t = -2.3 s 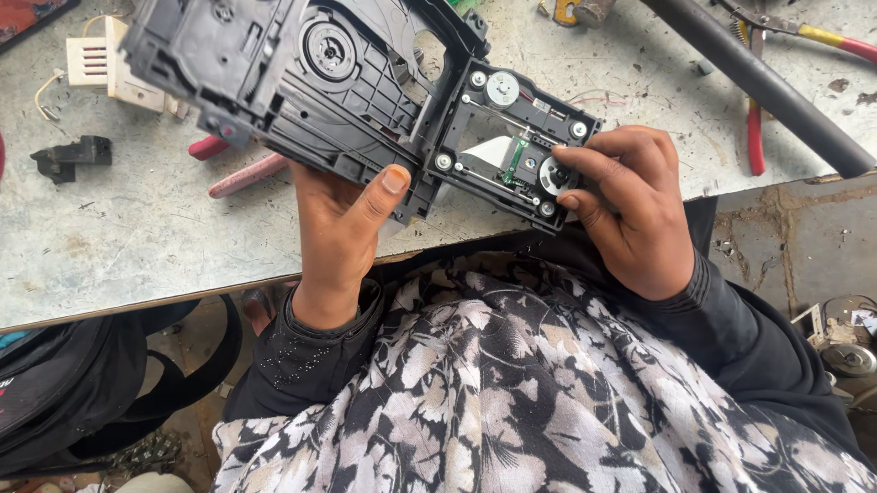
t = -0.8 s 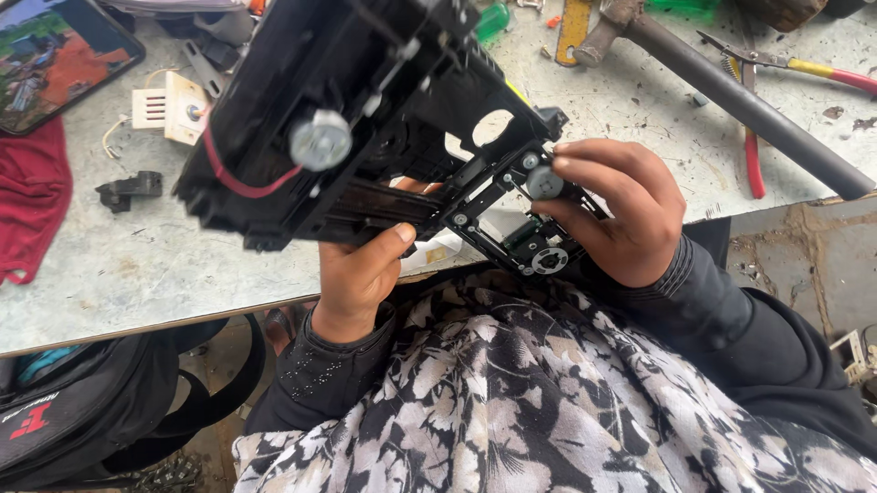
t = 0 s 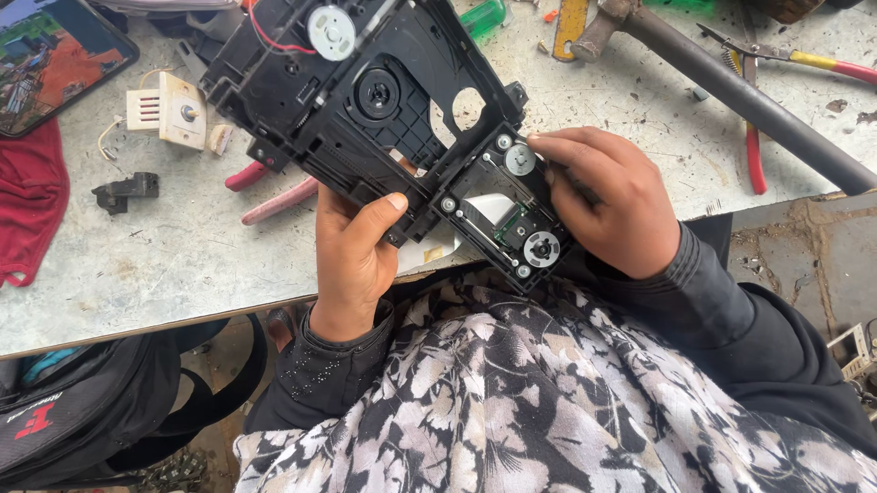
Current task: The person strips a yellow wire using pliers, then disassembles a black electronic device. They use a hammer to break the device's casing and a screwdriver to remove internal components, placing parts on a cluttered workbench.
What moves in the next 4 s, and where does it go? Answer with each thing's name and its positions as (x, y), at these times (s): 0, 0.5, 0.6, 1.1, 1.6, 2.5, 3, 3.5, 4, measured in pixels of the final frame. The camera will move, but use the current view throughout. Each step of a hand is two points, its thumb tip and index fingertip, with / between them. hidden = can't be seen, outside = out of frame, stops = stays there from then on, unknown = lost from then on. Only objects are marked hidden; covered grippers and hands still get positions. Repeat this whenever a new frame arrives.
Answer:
black disc drive mechanism: (397, 123) (395, 121) (396, 121) (405, 122) (419, 119) (400, 107) (442, 116) (400, 92) (409, 104)
claw hammer: (719, 85) (719, 85) (719, 85) (719, 85) (733, 55) (790, 138) (771, 154) (658, 191) (619, 183)
left hand: (397, 201)/(377, 161) (406, 195)/(374, 148) (406, 191)/(373, 147) (396, 183)/(375, 142) (401, 165)/(366, 125) (307, 127)/(363, 108) (336, 121)/(376, 120) (382, 131)/(326, 94) (393, 140)/(340, 102)
right hand: (552, 178)/(534, 143) (547, 168)/(550, 157) (547, 164)/(555, 154) (668, 129)/(683, 100) (752, 124)/(774, 80) (757, 225)/(806, 139) (742, 230)/(788, 144) (672, 248)/(693, 178) (654, 230)/(657, 168)

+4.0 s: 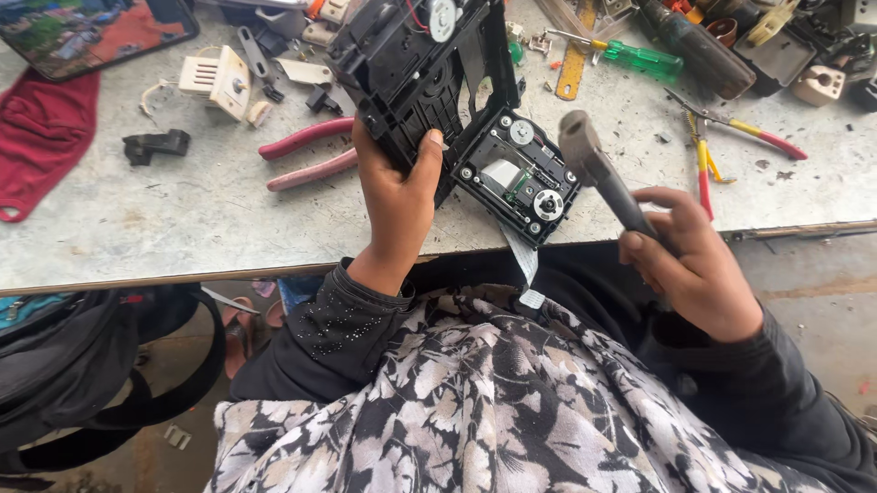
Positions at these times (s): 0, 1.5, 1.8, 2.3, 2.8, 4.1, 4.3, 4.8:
black disc drive mechanism: (452, 110) (465, 119) (464, 119) (446, 106) (452, 112) (476, 93) (473, 87) (486, 102)
claw hammer: (617, 194) (616, 148) (677, 94) (852, 103) (863, 113) (822, 81) stops
green-handled screwdriver: (623, 53) (623, 53) (623, 53) (623, 53) (623, 53) (727, 54) (692, 117) (562, 274)
left hand: (434, 137)/(393, 99) (443, 140)/(404, 104) (439, 143)/(395, 102) (434, 138)/(391, 99) (434, 142)/(403, 116) (445, 76)/(382, 9) (419, 52)/outside (561, 264)/(577, 250)
right hand: (641, 238)/(645, 188) (660, 194)/(660, 160) (648, 206)/(642, 158) (836, 149)/outside (837, 145)/(852, 112) (723, 80)/(727, 65) (698, 136)/(696, 118) (582, 306)/(553, 283)

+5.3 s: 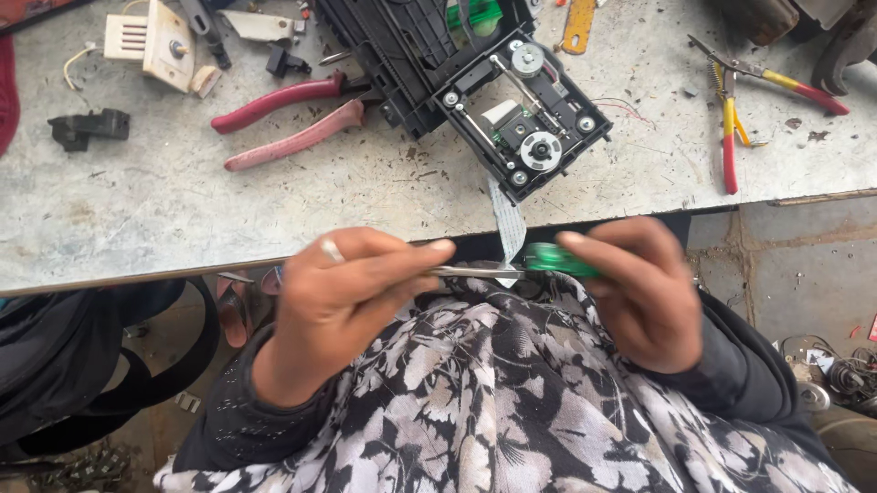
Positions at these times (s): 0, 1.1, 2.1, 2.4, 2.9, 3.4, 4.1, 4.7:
black disc drive mechanism: (459, 62) (459, 62) (455, 51) (450, 43) (515, 12) (539, 57) (549, 63) (546, 63)
green-handled screwdriver: (541, 260) (525, 280) (661, 234) (607, 221) (609, 221) (833, 151) (755, 99) (711, 135)
left hand: (424, 282)/(431, 245) (485, 299)/(494, 274) (359, 76)/outside (366, 55)/outside (458, 32)/outside (484, 85)/(469, 30) (492, 92)/(475, 53) (490, 95)/(477, 55)
right hand: (592, 276)/(573, 245) (583, 268)/(561, 256) (613, 231)/(648, 221) (574, 224)/(592, 200) (578, 227)/(595, 194) (810, 136)/(844, 79) (729, 91)/outside (711, 128)/(813, 60)

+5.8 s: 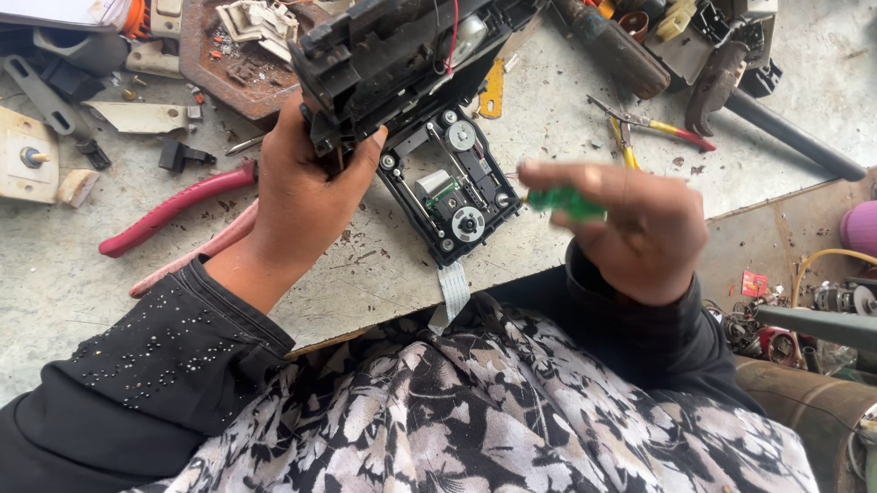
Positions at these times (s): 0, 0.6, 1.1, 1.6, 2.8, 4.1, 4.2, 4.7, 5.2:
black disc drive mechanism: (418, 103) (424, 114) (411, 115) (405, 94) (426, 115) (393, 92) (383, 89) (361, 86) (375, 70)
green-handled screwdriver: (559, 200) (565, 182) (527, 201) (567, 176) (552, 216) (594, 152) (597, 167) (573, 147) (570, 155)
left hand: (380, 135)/(353, 101) (387, 151)/(360, 116) (385, 150)/(355, 129) (371, 144)/(300, 74) (389, 139)/(363, 94) (369, 134)/(361, 105) (363, 133)/(355, 110) (352, 127)/(324, 80) (347, 108)/(279, 32)
right hand: (578, 192)/(613, 153) (669, 104)/(642, 81) (589, 145)/(557, 143) (614, 112)/(603, 108) (569, 257)/(576, 218) (546, 160)/(575, 84) (560, 186)/(575, 112) (537, 155)/(572, 97) (552, 177)/(579, 104)

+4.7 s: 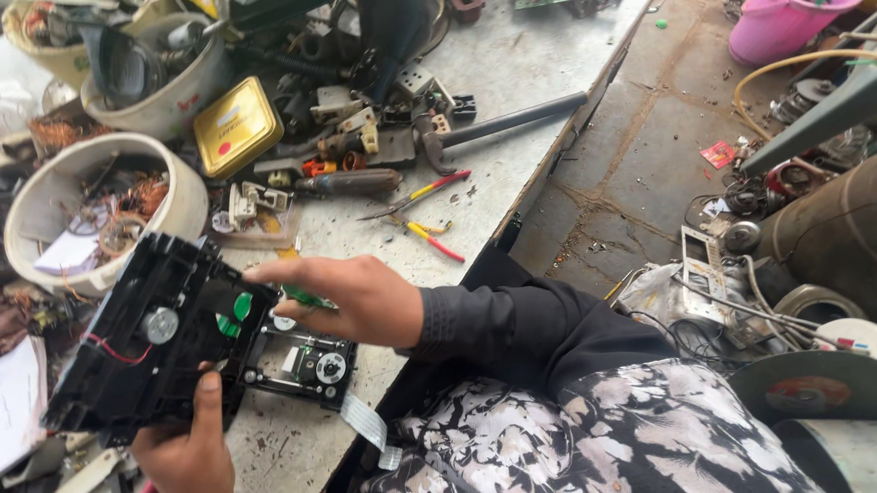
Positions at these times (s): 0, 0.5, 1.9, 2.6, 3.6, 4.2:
black disc drive mechanism: (199, 342) (195, 330) (198, 323) (244, 332) (237, 355) (219, 357)
green-handled screwdriver: (304, 296) (302, 304) (341, 286) (326, 308) (317, 364) (279, 402)
left hand: (209, 372)/(172, 360) (187, 371)/(112, 366) (199, 356)/(191, 347) (231, 361)/(210, 345) (236, 368)/(204, 353) (232, 371)/(162, 366)
right hand: (285, 319)/(268, 279) (314, 318)/(265, 285) (329, 309)/(314, 267) (333, 315)/(309, 263) (327, 370)/(298, 335) (299, 403)/(255, 395)

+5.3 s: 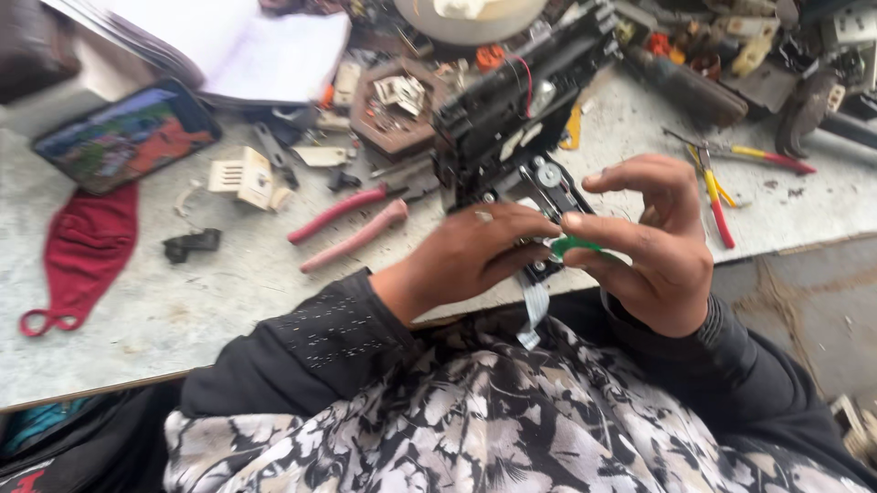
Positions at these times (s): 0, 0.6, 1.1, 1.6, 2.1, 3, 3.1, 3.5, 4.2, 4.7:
green-handled screwdriver: (573, 248) (576, 246) (571, 230) (552, 241) (559, 241) (549, 230) (548, 244) (550, 242) (553, 232) (566, 228)
left hand: (545, 259)/(558, 231) (549, 270)/(567, 236) (545, 260)/(563, 222) (547, 262)/(556, 230) (546, 261)/(570, 225) (549, 261)/(554, 232) (554, 267)/(551, 240) (549, 263)/(572, 226) (563, 261)/(558, 224) (552, 259)/(570, 226)
right hand: (556, 264)/(567, 218) (559, 263)/(577, 217) (575, 232)/(571, 196) (557, 240)/(564, 209) (564, 245)/(575, 218) (548, 244)/(561, 218) (553, 239)/(569, 217) (566, 244)/(566, 217) (568, 220)/(571, 200) (582, 237)/(589, 212)

